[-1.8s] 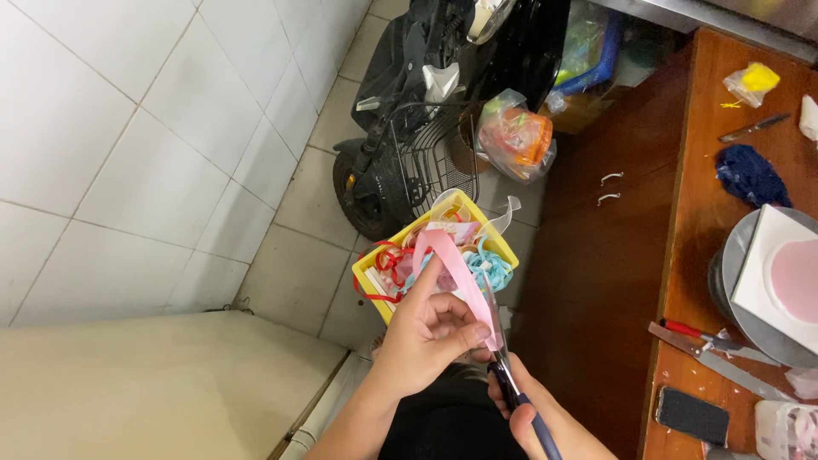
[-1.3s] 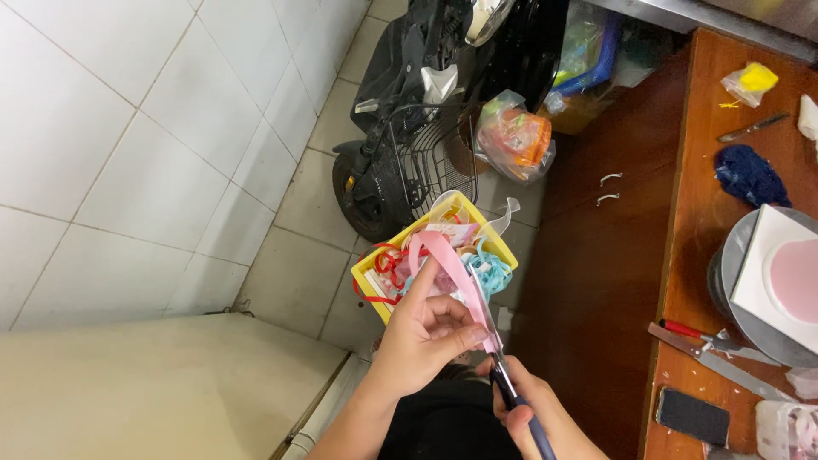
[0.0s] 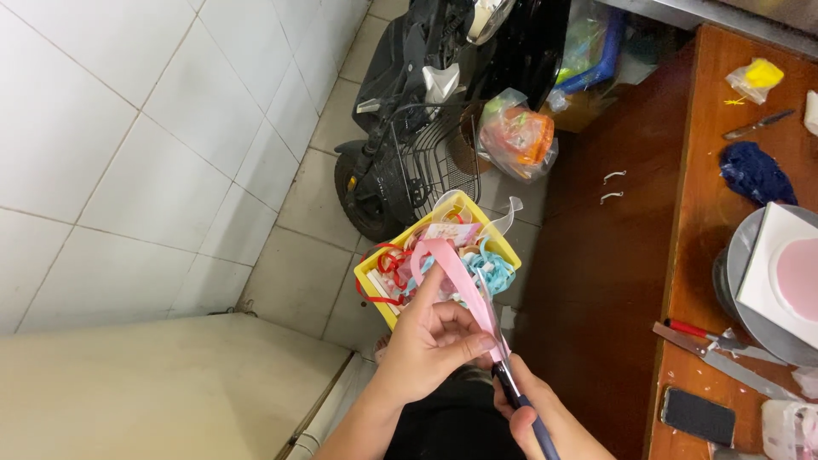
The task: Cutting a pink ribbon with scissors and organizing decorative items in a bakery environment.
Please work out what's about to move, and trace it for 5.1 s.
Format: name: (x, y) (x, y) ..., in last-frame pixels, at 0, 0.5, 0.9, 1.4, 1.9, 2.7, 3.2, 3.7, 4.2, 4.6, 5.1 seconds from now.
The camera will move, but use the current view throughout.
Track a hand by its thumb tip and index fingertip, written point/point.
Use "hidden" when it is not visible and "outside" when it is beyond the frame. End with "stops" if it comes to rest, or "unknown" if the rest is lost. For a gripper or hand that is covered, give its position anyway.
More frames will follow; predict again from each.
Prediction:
pink ribbon: (461, 279) (453, 286) (451, 284) stops
left hand: (485, 348)/(450, 253) (475, 340)/(450, 256) (475, 340)/(451, 257) (479, 341)/(434, 238) (477, 343)/(433, 239) (475, 342)/(433, 242) (474, 340)/(429, 238) (474, 347)/(438, 247) (468, 334)/(441, 251) (465, 329)/(437, 242) (463, 328)/(437, 244)
right hand: (524, 410)/(482, 354) (507, 409)/(484, 359) (521, 412)/(482, 384) (520, 405)/(486, 352) (519, 408)/(488, 350) (521, 407)/(482, 374) (522, 401)/(480, 377) (511, 397)/(482, 381) (519, 410)/(476, 366) (524, 407)/(488, 402) (528, 402)/(478, 389)

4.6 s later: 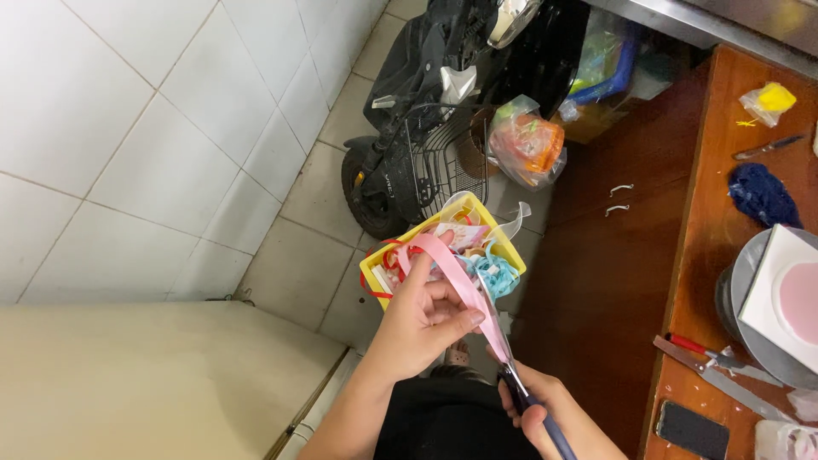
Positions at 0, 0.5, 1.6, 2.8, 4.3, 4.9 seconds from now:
pink ribbon: (458, 277) (460, 277) (470, 278) (485, 281) stops
left hand: (477, 323)/(452, 235) (475, 322)/(453, 237) (485, 326)/(464, 235) (502, 334)/(486, 240) (506, 341)/(479, 235) (505, 346)/(474, 235)
right hand: (533, 404)/(493, 398) (536, 399)/(483, 385) (533, 394)/(481, 381) (535, 400)/(489, 361) (531, 404)/(493, 354) (530, 401)/(493, 365)

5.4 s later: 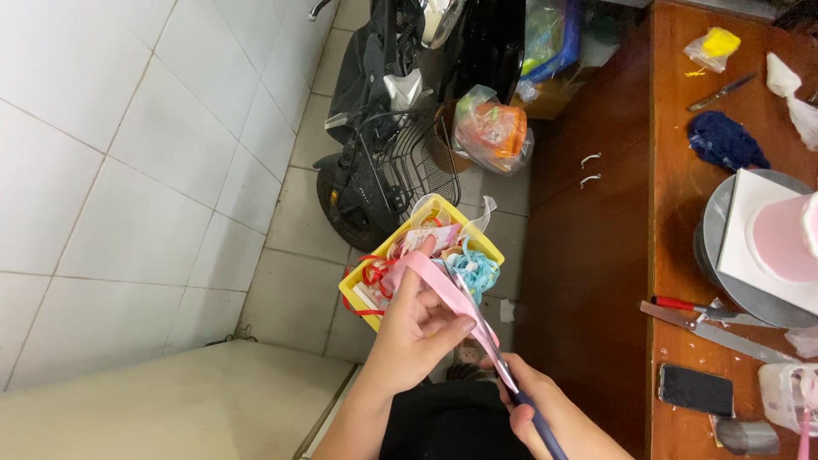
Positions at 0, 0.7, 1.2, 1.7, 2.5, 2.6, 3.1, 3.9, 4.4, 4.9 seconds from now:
left hand: (466, 328)/(431, 241) (467, 331)/(427, 237) (472, 337)/(434, 239) (473, 337)/(437, 239) (475, 338)/(437, 238) (471, 339)/(438, 242) (471, 336)/(442, 242) (468, 338)/(439, 239) (471, 340)/(439, 238) (473, 345)/(442, 241)
right hand: (515, 399)/(482, 369) (521, 406)/(481, 375) (521, 409)/(482, 366) (522, 405)/(483, 378) (513, 396)/(484, 370) (512, 400)/(483, 368) (513, 405)/(483, 357) (517, 415)/(485, 367) stops

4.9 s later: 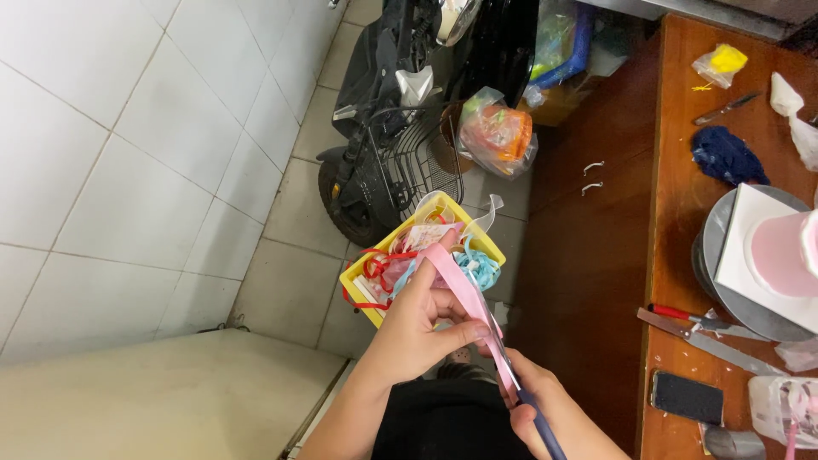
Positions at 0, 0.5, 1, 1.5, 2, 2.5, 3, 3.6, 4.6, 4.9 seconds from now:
right hand: (524, 405)/(486, 376) (518, 400)/(487, 340) (523, 406)/(491, 346) (529, 409)/(487, 359) (521, 403)/(485, 358) (526, 406)/(485, 350) (523, 407)/(489, 346) (523, 403)/(487, 349) (533, 409)/(492, 370) (525, 413)/(484, 355)

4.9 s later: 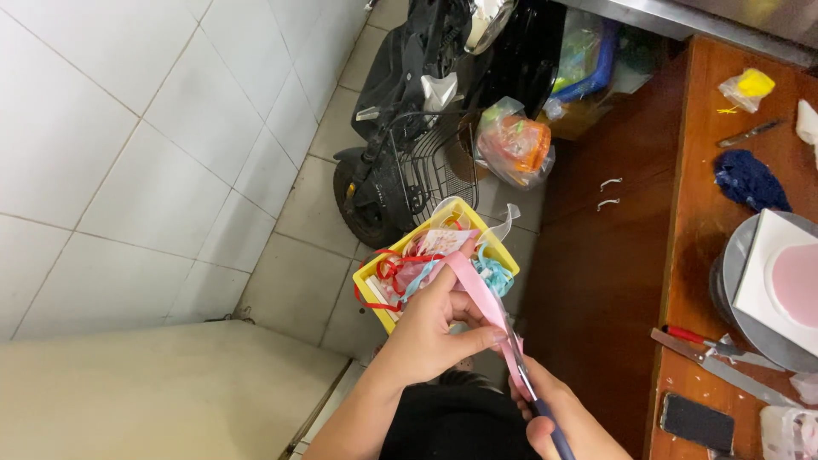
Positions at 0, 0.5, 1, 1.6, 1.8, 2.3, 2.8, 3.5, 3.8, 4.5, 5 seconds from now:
pink ribbon: (479, 290) (482, 294) (484, 295) (479, 292) (475, 287) (476, 288) (474, 285) (475, 290) (472, 287) (471, 289) (459, 278)
left hand: (497, 342)/(478, 243) (502, 347)/(480, 246) (504, 349)/(492, 265) (502, 347)/(493, 307) (487, 325)/(481, 257) (490, 327)/(485, 265) (490, 327)/(482, 253) (488, 327)/(472, 246) (486, 324)/(470, 245) (485, 327)/(472, 248) (471, 308)/(459, 236)
right hand: (540, 418)/(496, 359) (546, 417)/(499, 367) (543, 413)/(501, 349) (542, 408)/(500, 363) (533, 401)/(498, 360) (530, 403)/(500, 349) (536, 401)/(495, 359) (551, 410)/(493, 369) (539, 403)/(495, 359) (546, 405)/(493, 374) (545, 389)/(506, 376)

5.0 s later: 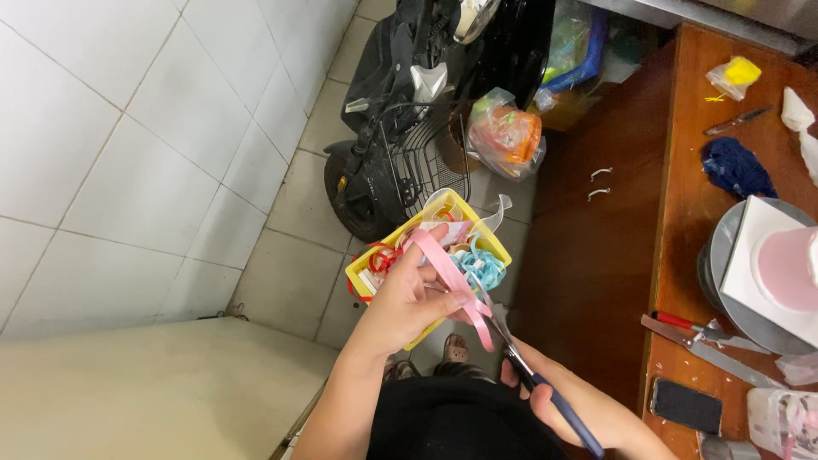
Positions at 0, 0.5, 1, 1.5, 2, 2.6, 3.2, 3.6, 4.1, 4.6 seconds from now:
dark-handled scissors: (518, 362) (506, 361) stops
left hand: (460, 302)/(448, 231) (474, 318)/(457, 244) (476, 317)/(425, 220) (476, 319)/(429, 224) (475, 322)/(438, 227) (477, 328)/(437, 230) (468, 320)/(436, 230) (467, 319)/(435, 230) (471, 322)/(439, 232) (471, 322)/(444, 236)
right hand: (535, 382)/(497, 370) (526, 371)/(477, 360) (520, 375)/(478, 355) (523, 377)/(483, 355) (515, 381)/(481, 358) (520, 386)/(485, 355) (509, 378)/(484, 356) (518, 386)/(478, 350) (526, 392)/(480, 351) (524, 392)/(480, 366)

